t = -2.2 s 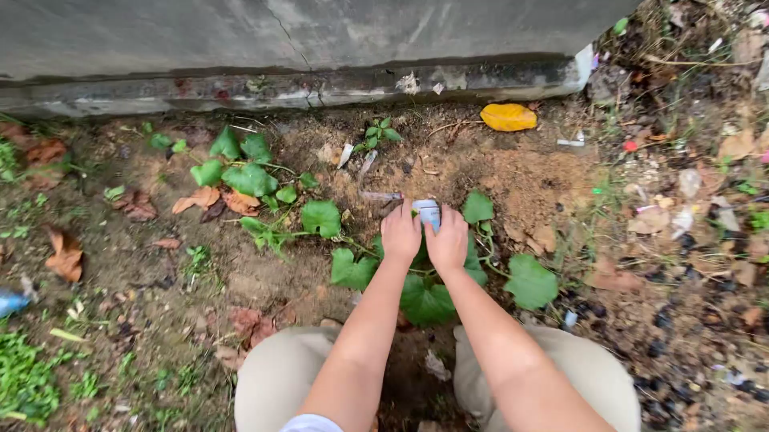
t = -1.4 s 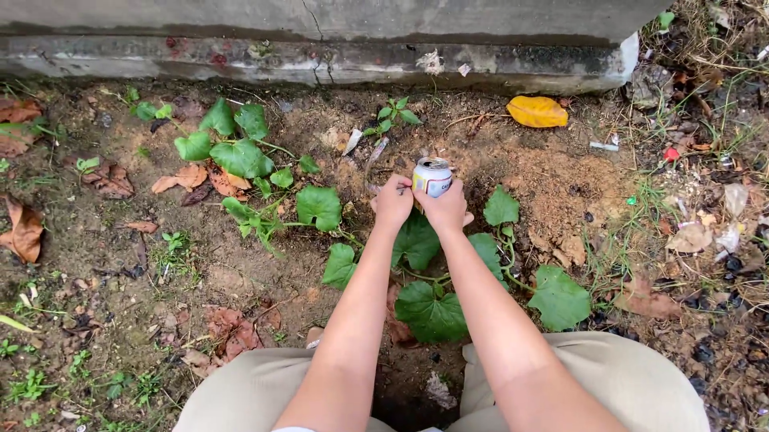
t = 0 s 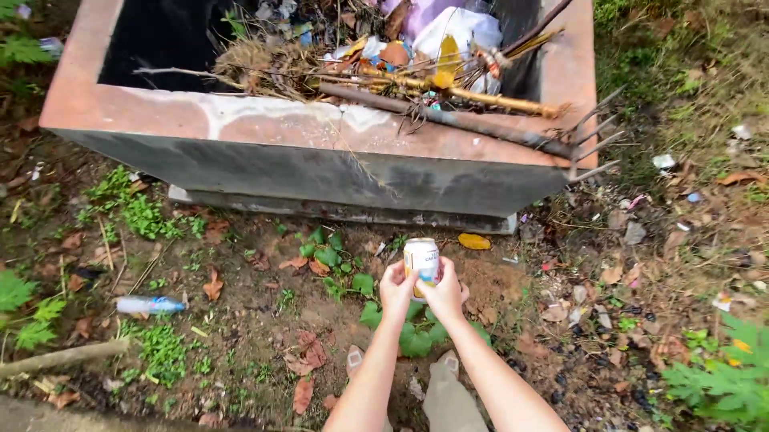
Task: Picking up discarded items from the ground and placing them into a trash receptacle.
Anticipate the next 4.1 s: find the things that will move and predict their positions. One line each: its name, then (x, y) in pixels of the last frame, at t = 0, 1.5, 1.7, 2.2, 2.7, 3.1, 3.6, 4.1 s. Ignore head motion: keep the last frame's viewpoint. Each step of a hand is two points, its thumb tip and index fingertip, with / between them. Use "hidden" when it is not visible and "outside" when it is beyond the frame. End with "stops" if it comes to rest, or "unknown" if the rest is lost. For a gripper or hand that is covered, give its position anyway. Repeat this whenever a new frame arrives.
white and yellow drink can: (421, 262) (338, 156) (347, 129) (377, 79) (367, 46) (307, 79) (307, 79) hidden
left hand: (416, 269)/(407, 260) (341, 171)/(326, 164) (348, 147)/(335, 144) (378, 96)/(364, 97) (367, 66)/(359, 67) (366, 80)/(347, 69) (357, 72)/(333, 61) (337, 82)/(309, 74)
right hand: (417, 278)/(437, 256) (328, 174)/(356, 153) (340, 149)/(365, 124) (373, 94)/(394, 70) (386, 56)/(394, 44) (378, 76)/(385, 59) (374, 72)/(384, 51) (352, 79)/(358, 55)

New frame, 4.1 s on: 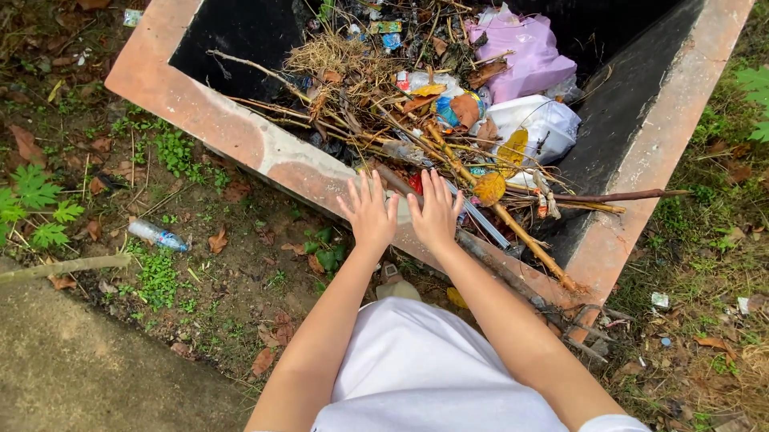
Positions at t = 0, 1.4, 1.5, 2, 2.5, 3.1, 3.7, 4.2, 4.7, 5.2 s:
left hand: (395, 194)/(374, 170) (266, 277)/(234, 275) (253, 298)/(221, 298) (194, 424)/outside outside outside outside outside outside outside
right hand: (410, 195)/(425, 170) (272, 277)/(259, 246) (258, 297)/(242, 268) (195, 425)/(169, 404) outside outside outside outside outside outside

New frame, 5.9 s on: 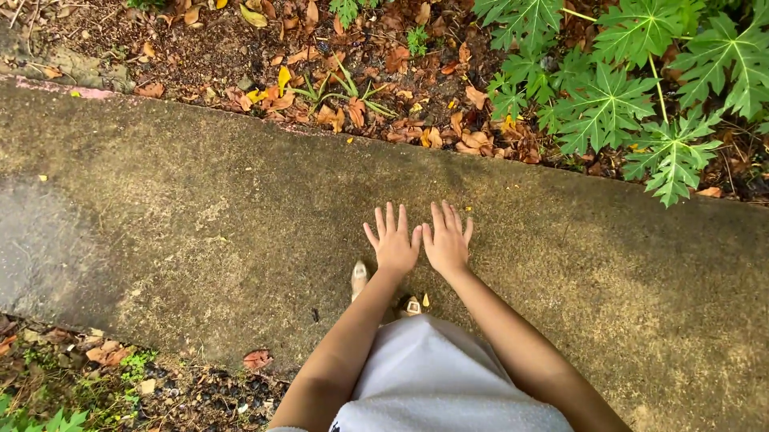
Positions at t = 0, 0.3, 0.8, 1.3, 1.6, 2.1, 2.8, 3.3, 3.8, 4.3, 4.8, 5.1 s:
left hand: (420, 228)/(399, 205) (405, 187)/(387, 165) (360, 120)/(344, 101) (387, 76)/(371, 60) (427, 35)/(410, 19) (443, 6)/outside outside outside outside outside outside outside
right hand: (425, 224)/(436, 203) (409, 188)/(421, 167) (365, 121)/(377, 103) (393, 76)/(405, 62) (430, 35)/(440, 25) (446, 9)/outside outside outside outside outside outside outside

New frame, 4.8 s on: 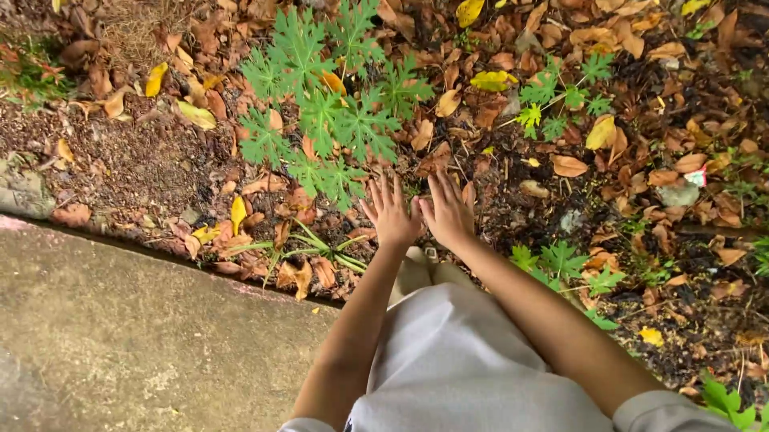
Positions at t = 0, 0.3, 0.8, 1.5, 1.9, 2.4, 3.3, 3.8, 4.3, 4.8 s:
left hand: (415, 198)/(394, 175) (410, 186)/(390, 164) (421, 169)/(404, 150) (408, 160)/(399, 148) (397, 142)/(388, 131) (399, 142)/(389, 132) (389, 136)/(378, 127) (382, 128)/(372, 119) (385, 126)/(375, 119) (379, 130)/(372, 122)
right hand: (421, 199)/(432, 174) (413, 183)/(427, 160) (427, 170)/(438, 145) (412, 160)/(414, 146) (398, 142)/(402, 129) (403, 140)/(405, 127) (395, 135)/(396, 122) (388, 129)/(388, 117) (387, 124)/(388, 115) (387, 127)/(387, 125)

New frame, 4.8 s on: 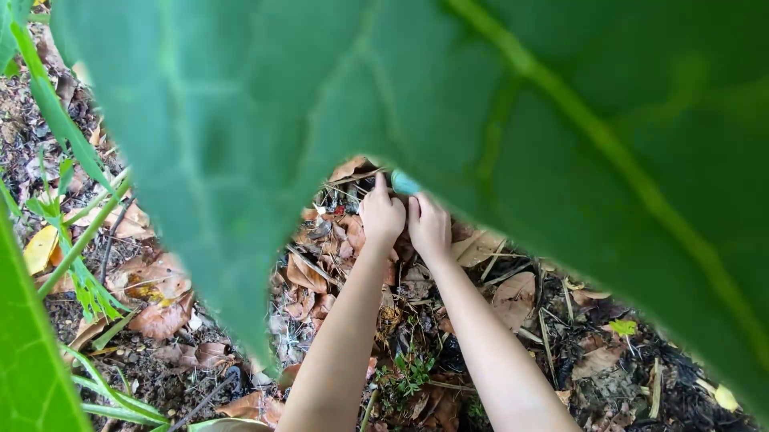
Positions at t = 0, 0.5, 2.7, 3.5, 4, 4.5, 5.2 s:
round teal plastic lid: (406, 182) hidden hidden hidden (422, 226) (441, 221) (447, 222)
left hand: (393, 197)/(386, 177) (388, 196)/(385, 179) (376, 197)/(355, 173) (372, 207)/(375, 202) (378, 219)/(375, 178) (409, 203)/(410, 191) (417, 211)/(415, 198)
right hand: (412, 198)/(413, 194) (416, 200)/(425, 193) (389, 214)/(405, 197) (389, 223)/(406, 211) (431, 207)/(440, 203) (443, 202)/(460, 194) (445, 202)/(463, 202)

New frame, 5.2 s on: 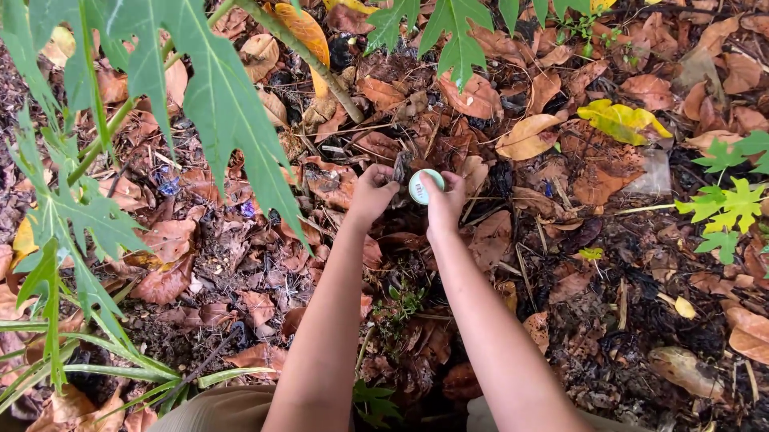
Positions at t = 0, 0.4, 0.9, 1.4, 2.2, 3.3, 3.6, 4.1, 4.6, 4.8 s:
round teal plastic lid: (425, 187) (429, 193) (431, 198) (446, 205) outside hidden hidden hidden hidden hidden
dark crumpled scrap: (400, 172) (396, 181) (405, 187) (422, 193) (669, 231) hidden hidden hidden hidden hidden
left hand: (398, 184)/(394, 172) (399, 194)/(391, 170) (406, 203)/(402, 177) (425, 208)/(409, 190) (678, 271)/(616, 222) unknown
right hand: (423, 172)/(442, 171) (431, 177)/(439, 181) (432, 183)/(437, 186) (448, 189)/(456, 195) outside unknown

